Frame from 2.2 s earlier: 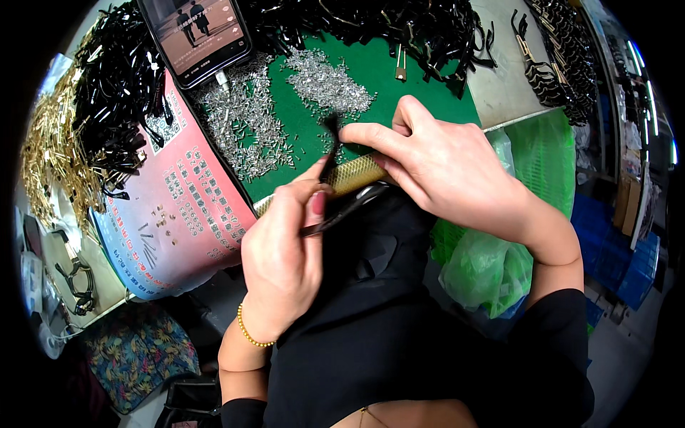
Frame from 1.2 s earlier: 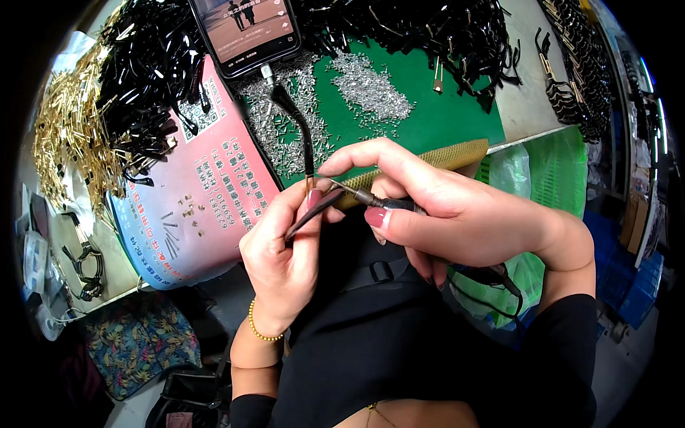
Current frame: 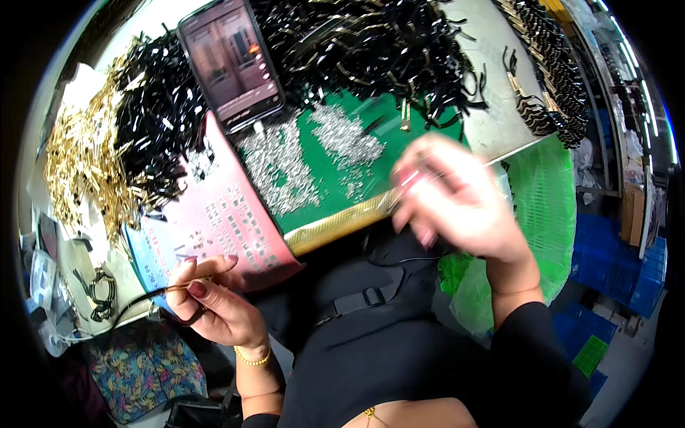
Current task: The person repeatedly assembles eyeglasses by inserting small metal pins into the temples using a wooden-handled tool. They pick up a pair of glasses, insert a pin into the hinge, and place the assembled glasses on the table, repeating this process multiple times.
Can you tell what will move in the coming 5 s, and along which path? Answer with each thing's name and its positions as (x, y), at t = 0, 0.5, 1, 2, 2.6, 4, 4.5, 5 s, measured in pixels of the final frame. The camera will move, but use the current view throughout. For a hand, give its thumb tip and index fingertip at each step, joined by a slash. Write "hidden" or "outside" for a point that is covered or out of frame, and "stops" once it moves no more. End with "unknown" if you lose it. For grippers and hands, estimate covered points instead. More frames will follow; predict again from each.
corded electric screwdriver: (415, 178) hidden hidden (330, 213) (322, 210) hidden hidden (411, 205)
black and gold eyeglass temple: (137, 301) (179, 188) (129, 210) hidden (212, 192) hidden (140, 159) (121, 149)
black and gold eyeglass temple: (187, 319) (237, 225) (154, 221) (267, 190) (259, 179) (155, 266) (267, 389) (228, 315)
black eyeglass frame: hidden (263, 242) (264, 245) (282, 284) (289, 281) (242, 225) (242, 225) (235, 188)
left hand: (192, 283)/(185, 253) (231, 230)/(234, 209) (185, 206)/(180, 185) (247, 231)/(252, 214) (248, 224)/(250, 212) (136, 272)/(139, 232) (266, 314)/(257, 316) (265, 264)/(247, 268)
right hand: (399, 178)/(398, 188) (381, 212)/(354, 192) (383, 209)/(343, 187) (343, 225)/(283, 220) (333, 222)/(277, 217) (385, 193)/(348, 176) (394, 188)/(345, 169) (337, 244)/(277, 242)

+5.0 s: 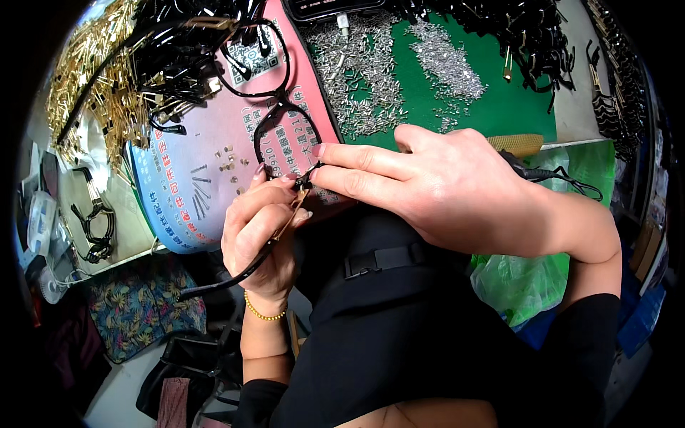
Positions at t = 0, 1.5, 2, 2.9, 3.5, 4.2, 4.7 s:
corded electric screwdriver: (510, 164) (488, 149) (407, 175) (514, 150) (511, 97) (494, 140) (506, 31)
black and gold eyeglass temple: (254, 265) (290, 263) hidden hidden hidden hidden hidden
left hand: (308, 202)/(288, 205) (309, 196)/(304, 196) (228, 328)/(212, 330) (119, 156)/(115, 160) (126, 184)/(127, 186) (403, 118)/(404, 107) (200, 133)/(207, 123)
right hand: (407, 189)/(336, 174) (363, 177)/(325, 154) (400, 194)/(372, 155) (494, 151)/(488, 137) (508, 104)/(523, 100) (481, 136)/(484, 121) (500, 39)/(509, 29)

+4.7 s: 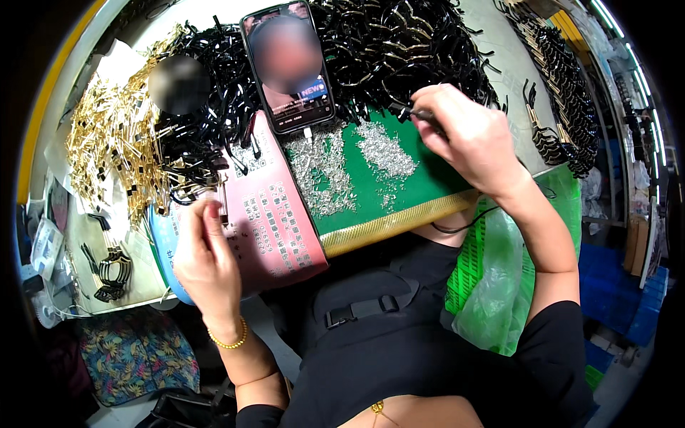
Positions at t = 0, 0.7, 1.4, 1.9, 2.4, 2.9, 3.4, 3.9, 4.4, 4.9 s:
corded electric screwdriver: (426, 116) (426, 226) (401, 265) (407, 258) (413, 251) (419, 244) (300, 194) (241, 177) (424, 231) (435, 248)
gold metal temple piece: (224, 199) (223, 197) (223, 197) (223, 197) (223, 197) (223, 197) (223, 197) (202, 214) (344, 241) (370, 265)
gold metal temple piece: hidden (358, 249) (376, 279) (360, 197) (338, 220) (347, 218) hidden hidden hidden hidden
black curved temple tip: hidden (388, 239) (375, 185) (366, 150) (346, 173) (363, 173) hidden hidden hidden (357, 324)
black curved temple tip: hidden hidden hidden hidden hidden hidden hidden hidden (384, 239) (398, 252)
left hand: (215, 209)/(218, 202) (352, 257)/(357, 244) (356, 282)/(360, 274) (358, 211)/(361, 190) (340, 230)/(345, 215) (345, 228)/(342, 208) (215, 221)/(206, 206) (206, 225)/(202, 212) (345, 252)/(344, 235) (364, 274)/(367, 259)
right hand: (422, 123)/(427, 114) (392, 248)/(393, 237) (393, 277)/(396, 254) (425, 211)/(398, 189) (412, 217)/(383, 192) (392, 238)/(368, 210) (312, 209)/(307, 187) (281, 195)/(276, 178) (392, 256)/(378, 237) (407, 267)/(387, 249)

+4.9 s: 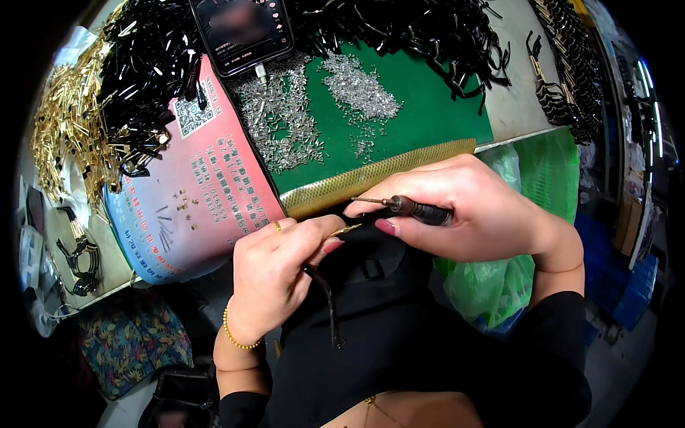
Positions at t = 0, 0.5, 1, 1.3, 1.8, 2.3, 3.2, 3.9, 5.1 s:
corded electric screwdriver: (423, 212) (395, 234) (396, 228) (397, 225) (398, 219) (357, 221) (295, 224) hidden hidden
gold metal temple piece: (342, 230) (340, 240) (288, 195) (285, 185) (296, 180) (256, 182) (186, 190) (134, 192) (213, 177)
gold metal temple piece: hidden hidden (266, 239) (262, 232) hidden hidden hidden (142, 237) (192, 216)
black curved temple tip: (329, 303) (344, 305) (219, 252) (215, 244) (245, 242) (323, 271) (203, 302) (100, 254) (147, 191)
black curved temple tip: (375, 216) (318, 171) (273, 136) (279, 120) (303, 123) (319, 138) (139, 173) (78, 209) (152, 167)
black eyeglass frame: hidden hidden hidden hidden hidden hidden (260, 232) (244, 211) (278, 244)
left hand: (335, 240)/(338, 223) (320, 241)/(325, 232) (290, 208)/(308, 194) (285, 198)/(294, 176) (297, 194)/(300, 170) (289, 188)/(289, 167) (201, 196)/(201, 174) (146, 190)/(148, 164) (216, 181)/(217, 167)
right hand: (387, 235)/(361, 212) (387, 242)/(379, 219) (411, 170)/(378, 146) (406, 170)/(369, 145) (355, 201)/(326, 168) (365, 210)/(355, 155) (293, 239)/(283, 210) (383, 173)/(341, 150) (385, 170)/(340, 145)

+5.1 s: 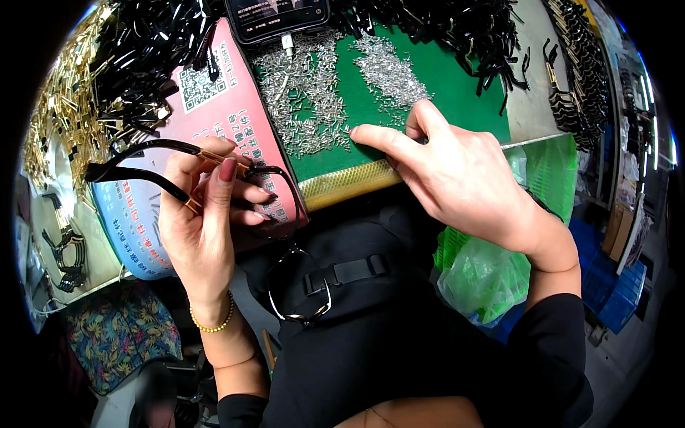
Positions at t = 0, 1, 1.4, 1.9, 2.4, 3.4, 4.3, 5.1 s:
corded electric screwdriver: hidden (347, 161) (347, 160) (341, 159) (385, 145) hidden hidden (462, 169)
gold metal temple piece: (219, 159) (241, 152) (249, 150) (254, 146) (180, 69) (193, 71) (233, 38) (169, 54)
gold metal temple piece: (194, 204) (215, 196) (224, 193) (227, 191) (159, 128) hidden (279, 232) (254, 244)
black curved temple tip: (141, 174) (185, 149) (202, 141) (213, 140) (131, 91) (232, 385) (242, 282) (206, 311)
black curved temple tip: (148, 146) (188, 126) (203, 119) (212, 109) (118, 63) (120, 61) hidden (76, 82)
black eyeglass frame: (291, 238) (288, 246) (293, 244) (292, 243) (239, 166) (237, 165) (272, 134) (237, 134)
left hand: (225, 164)/(225, 147) (249, 174)/(248, 155) (241, 164)/(240, 147) (248, 166)/(244, 138) (177, 89)/(178, 67) (251, 283)/(237, 294) (282, 224)/(271, 224) (275, 231)/(253, 234)
right hand: (410, 162)/(367, 131) (359, 179)/(285, 166) (357, 178)/(289, 163) (335, 172)/(290, 159) (396, 156)/(364, 128) (414, 166)/(360, 133) (375, 220)/(306, 196) (360, 204)/(288, 199)

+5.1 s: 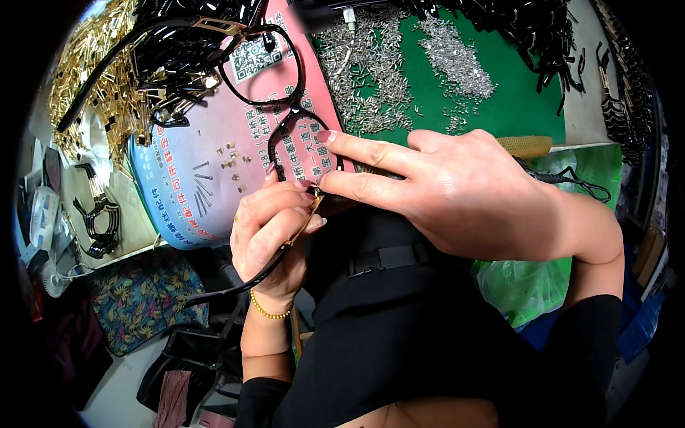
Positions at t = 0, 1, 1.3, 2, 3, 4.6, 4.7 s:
corded electric screwdriver: (522, 166) (512, 140) (557, 155) (534, 41) hidden (545, 140) (541, 155)
gold metal temple piece: (217, 25) (212, 35) (210, 55) hidden hidden hidden hidden
black curved temple tip: (244, 287) (273, 307) (272, 287) hidden hidden hidden hidden
black curved temple tip: (112, 53) (115, 76) (131, 101) hidden hidden hidden hidden
stack of assembled eyeglasses: (101, 221) (101, 221) (101, 221) (95, 236) (611, 96) hidden hidden
left hand: (326, 209)/(304, 211) (311, 207)/(305, 211) (313, 196)/(306, 191) (126, 199)/(87, 208) (628, 115)/(610, 73) (137, 112)/(140, 106) (184, 121)/(197, 105)
right hand: (416, 190)/(344, 178) (381, 184)/(341, 167) (442, 153)/(431, 129) (522, 36)/(535, 40) (547, 87)/(523, 82) (536, 113)/(539, 108) (534, 128)/(540, 120)

